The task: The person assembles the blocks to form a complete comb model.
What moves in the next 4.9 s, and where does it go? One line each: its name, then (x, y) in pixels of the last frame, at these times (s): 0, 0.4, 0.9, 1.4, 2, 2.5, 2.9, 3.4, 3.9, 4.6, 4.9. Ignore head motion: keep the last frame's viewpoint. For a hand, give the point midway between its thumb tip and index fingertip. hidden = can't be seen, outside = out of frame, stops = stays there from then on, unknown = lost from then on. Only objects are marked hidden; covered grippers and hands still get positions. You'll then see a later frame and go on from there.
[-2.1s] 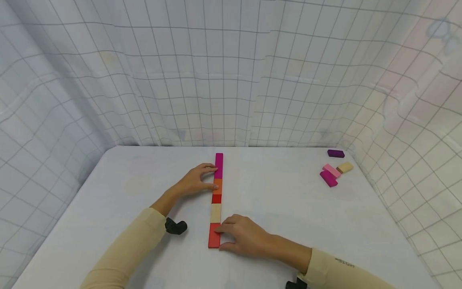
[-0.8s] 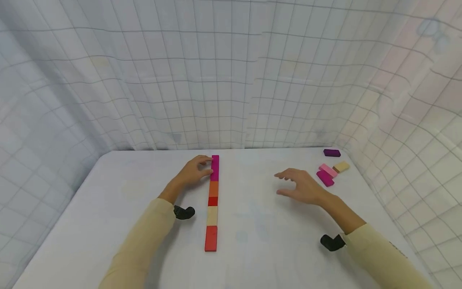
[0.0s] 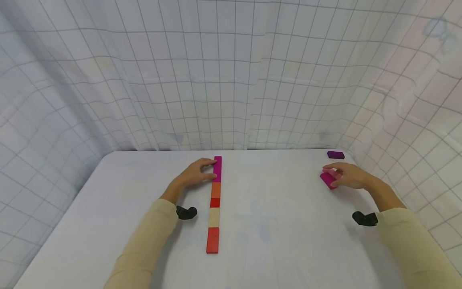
magenta block: (328, 181) (328, 180) (321, 177) (299, 170) (278, 167) (260, 162) (247, 161) (236, 161) (232, 160) stops
right hand: (318, 177) (319, 181) (310, 177) (290, 170) (269, 167) (250, 163) (238, 162) (227, 161) (223, 159) (230, 161) (228, 160)

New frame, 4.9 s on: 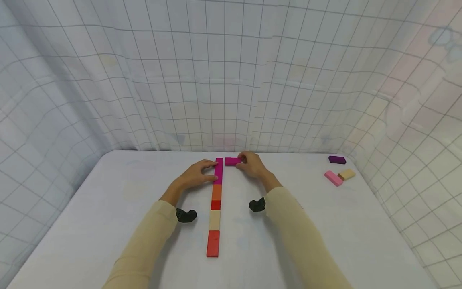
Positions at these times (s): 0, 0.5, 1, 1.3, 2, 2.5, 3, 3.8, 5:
right hand: (230, 162) (228, 162) (228, 162) (230, 162) (243, 161) (253, 164) (272, 163) (309, 165) (319, 174)

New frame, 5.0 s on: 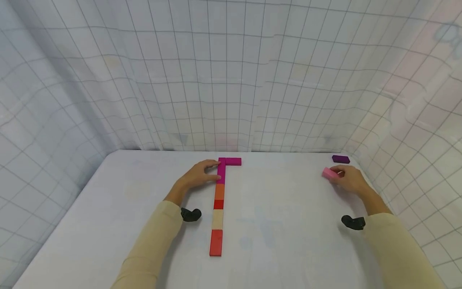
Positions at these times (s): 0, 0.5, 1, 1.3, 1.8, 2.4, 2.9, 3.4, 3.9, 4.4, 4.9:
light pink block: (331, 174) (315, 170) (292, 170) (283, 170) (269, 171) (248, 173) (237, 173) stops
right hand: (322, 174) (307, 170) (284, 170) (276, 170) (262, 170) (240, 172) (229, 172) (225, 171) (224, 171) (229, 168) (244, 165)

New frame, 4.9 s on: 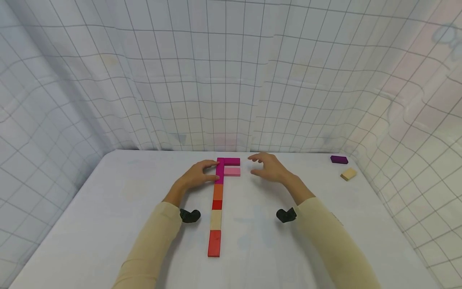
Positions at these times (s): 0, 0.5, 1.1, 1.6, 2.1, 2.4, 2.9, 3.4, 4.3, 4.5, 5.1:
beige wooden block: (349, 174) (349, 174) hidden hidden (343, 176) (343, 176) (332, 170) (311, 169) (263, 175) (252, 178) (235, 184)
right hand: (243, 165) (265, 161) (308, 162) (330, 171) (336, 177) (335, 177) (324, 172) (302, 171) (255, 177) (244, 179) (227, 185)

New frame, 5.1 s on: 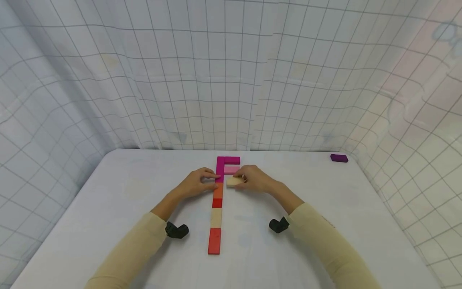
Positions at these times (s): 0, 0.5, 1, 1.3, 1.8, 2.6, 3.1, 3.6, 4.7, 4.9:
dark purple block: (339, 158) (339, 158) (339, 158) (339, 158) (339, 158) (339, 158) (339, 158) (337, 158) (331, 166) (326, 165)
left hand: (211, 182) (211, 182) (211, 182) (211, 182) (212, 190) (210, 197) stops
right hand: (227, 183) (223, 185) (223, 185) (223, 185) (240, 178) (292, 157) (316, 153) (328, 159) (321, 168) (317, 169)

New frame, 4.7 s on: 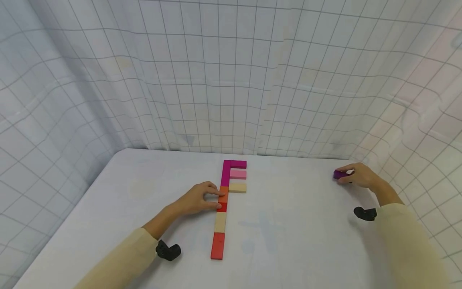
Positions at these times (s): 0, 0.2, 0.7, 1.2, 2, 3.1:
dark purple block: (340, 174) (335, 173) (317, 172) (296, 175) (256, 192) (235, 200)
right hand: (329, 175) (325, 176) (308, 174) (286, 177) (248, 193) (227, 201)

